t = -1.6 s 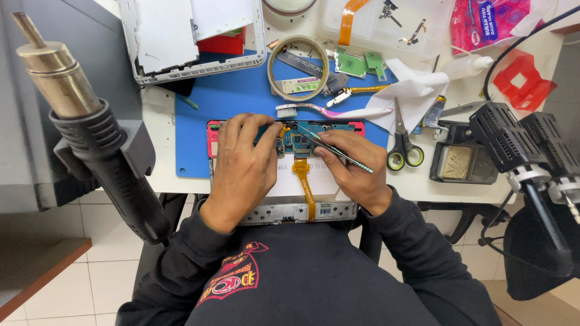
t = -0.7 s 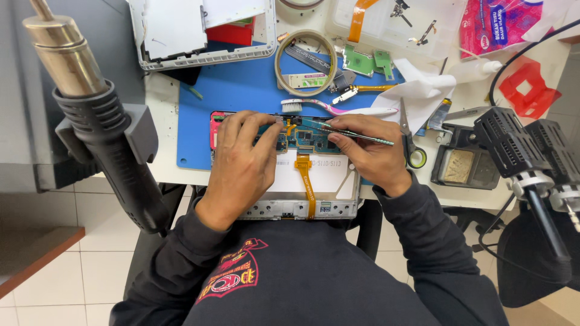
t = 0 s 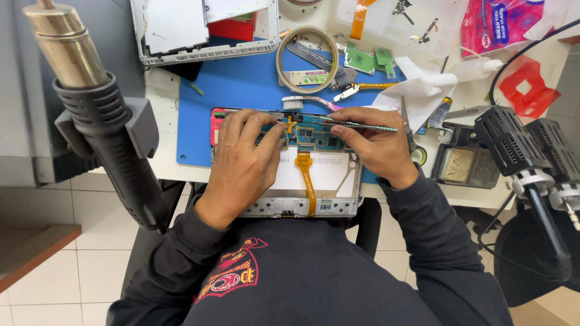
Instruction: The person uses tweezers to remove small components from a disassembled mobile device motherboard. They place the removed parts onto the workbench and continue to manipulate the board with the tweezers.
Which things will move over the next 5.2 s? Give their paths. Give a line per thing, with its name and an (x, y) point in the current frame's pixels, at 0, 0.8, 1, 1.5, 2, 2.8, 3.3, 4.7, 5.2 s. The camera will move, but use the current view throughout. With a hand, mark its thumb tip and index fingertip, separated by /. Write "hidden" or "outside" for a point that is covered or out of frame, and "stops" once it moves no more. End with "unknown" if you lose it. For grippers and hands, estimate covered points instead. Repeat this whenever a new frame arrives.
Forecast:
left hand: (276, 140)/(284, 127) (278, 146)/(290, 136) (281, 144)/(291, 135) (282, 143)/(291, 136) (281, 142)/(289, 132) (278, 148)/(289, 135) (279, 148)/(289, 134) (285, 148)/(290, 133) (286, 147)/(291, 132)

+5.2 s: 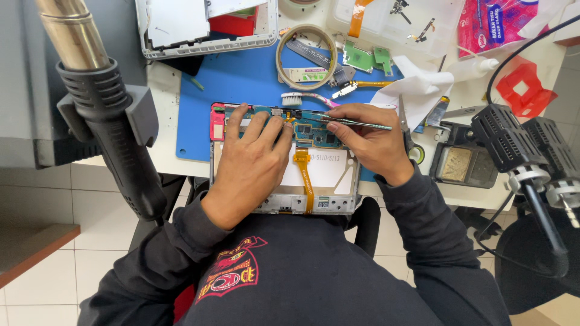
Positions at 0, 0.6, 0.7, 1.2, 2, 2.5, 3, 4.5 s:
metal tweezers with green patterned grip: (348, 122) (348, 122) (348, 121) (350, 122) (364, 130) (452, 100) (452, 80) (448, 84)
tiny black and copper component: (411, 36) (411, 36) (411, 36) (411, 36) (411, 36) (411, 36) (411, 36) (422, 43)
left hand: (285, 144)/(289, 129) (285, 143)/(290, 129) (284, 143)/(289, 130) (286, 141)/(291, 127) (293, 141)/(292, 129) (322, 144)/(322, 130) (324, 144)/(323, 130) (316, 142)/(315, 128)
right hand: (329, 125)/(331, 116) (329, 123)/(331, 115) (330, 123)/(332, 114) (329, 123)/(331, 115) (344, 127)/(348, 118) (443, 86)/(450, 85) (446, 69)/(447, 70) (441, 73)/(446, 70)

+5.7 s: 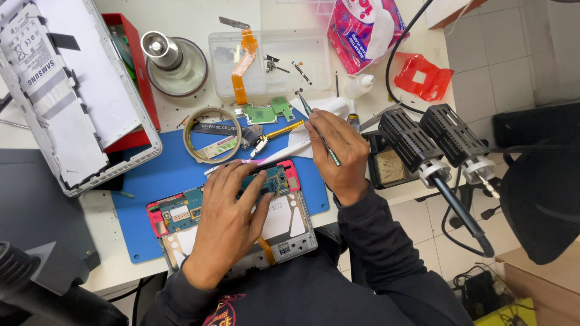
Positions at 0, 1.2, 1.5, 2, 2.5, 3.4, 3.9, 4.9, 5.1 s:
metal tweezers with green patterned grip: (319, 130) (279, 176) (282, 172) (282, 172) (275, 184) (262, 203) (264, 199) stops
tiny black and copper component: (299, 91) (227, 182) (228, 181) (230, 180) (228, 182) (222, 185) stops
left hand: (268, 193)/(264, 174) (201, 201)/(201, 182) (206, 201)/(206, 182) (206, 202)/(206, 183) (207, 201)/(206, 184) (210, 203)/(209, 186) (213, 203)/(210, 189) (220, 207)/(221, 196) (222, 209)/(225, 198)
right hand: (309, 125)/(310, 118) (269, 178)/(268, 173) (269, 175)/(270, 172) (271, 174)/(271, 171) (263, 187)/(264, 180) (246, 204)/(245, 201) (248, 200)/(249, 196) stops

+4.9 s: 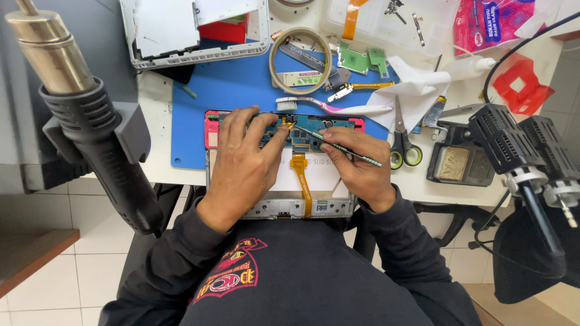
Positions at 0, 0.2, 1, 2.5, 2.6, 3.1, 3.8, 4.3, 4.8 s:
left hand: (279, 142)/(286, 130) (280, 145)/(288, 134) (280, 149)/(289, 136) (280, 150)/(288, 135) (280, 150)/(288, 135) (285, 147)/(289, 134) (285, 148)/(290, 135) (282, 152)/(289, 137) (285, 154)/(287, 136)

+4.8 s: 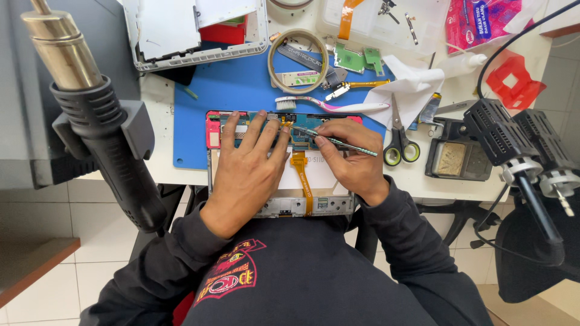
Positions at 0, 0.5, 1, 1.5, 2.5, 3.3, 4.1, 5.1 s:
metal tweezers with green patterned grip: (335, 141) (339, 140) (409, 113) (422, 98) (442, 78) (428, 87) (316, 121) (315, 119)
thin black flex cable strip: (411, 29) (411, 29) (411, 29) (411, 29) (413, 30) (378, 36) (270, 110) (265, 101)
left hand: (286, 153)/(287, 135) (290, 151)/(287, 131) (317, 136)/(313, 117) (331, 140)/(333, 121) (331, 142)/(333, 124) (321, 134)/(322, 118) (278, 128)/(273, 136) (275, 128)/(271, 134)
right hand: (316, 137)/(320, 134) (320, 136)/(323, 130) (393, 106)/(400, 97) (411, 89)/(416, 84) (436, 70)/(437, 68) (420, 78)/(418, 76) (301, 115)/(297, 111) (297, 116)/(295, 106)

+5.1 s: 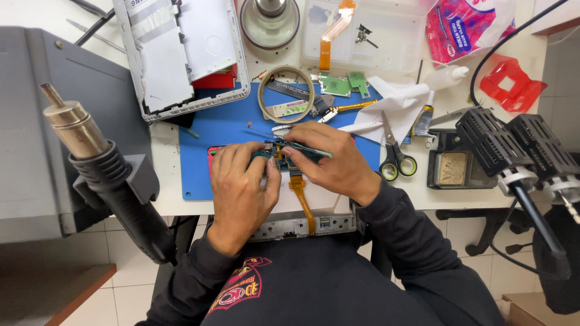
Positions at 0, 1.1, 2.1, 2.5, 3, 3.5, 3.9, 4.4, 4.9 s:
metal tweezers with green patterned grip: (304, 149) (411, 115) (411, 93) (413, 94) (418, 93) (424, 95) (420, 99) (366, 69) (357, 27)
left hand: (269, 159)/(267, 164) (318, 167)/(313, 159) (332, 162)/(329, 150) (329, 162)/(326, 151) (329, 162)/(326, 151) (327, 163)/(324, 152) (319, 160)/(315, 149) (316, 158)/(313, 145) (314, 152)/(312, 141)
right hand: (287, 147)/(284, 139) (401, 108)/(406, 104) (403, 86)/(407, 82) (406, 87)/(411, 84) (412, 84)/(412, 83) (418, 86)/(419, 84) (414, 91)/(415, 89) (358, 63)/(357, 55) (354, 31)/(354, 20)

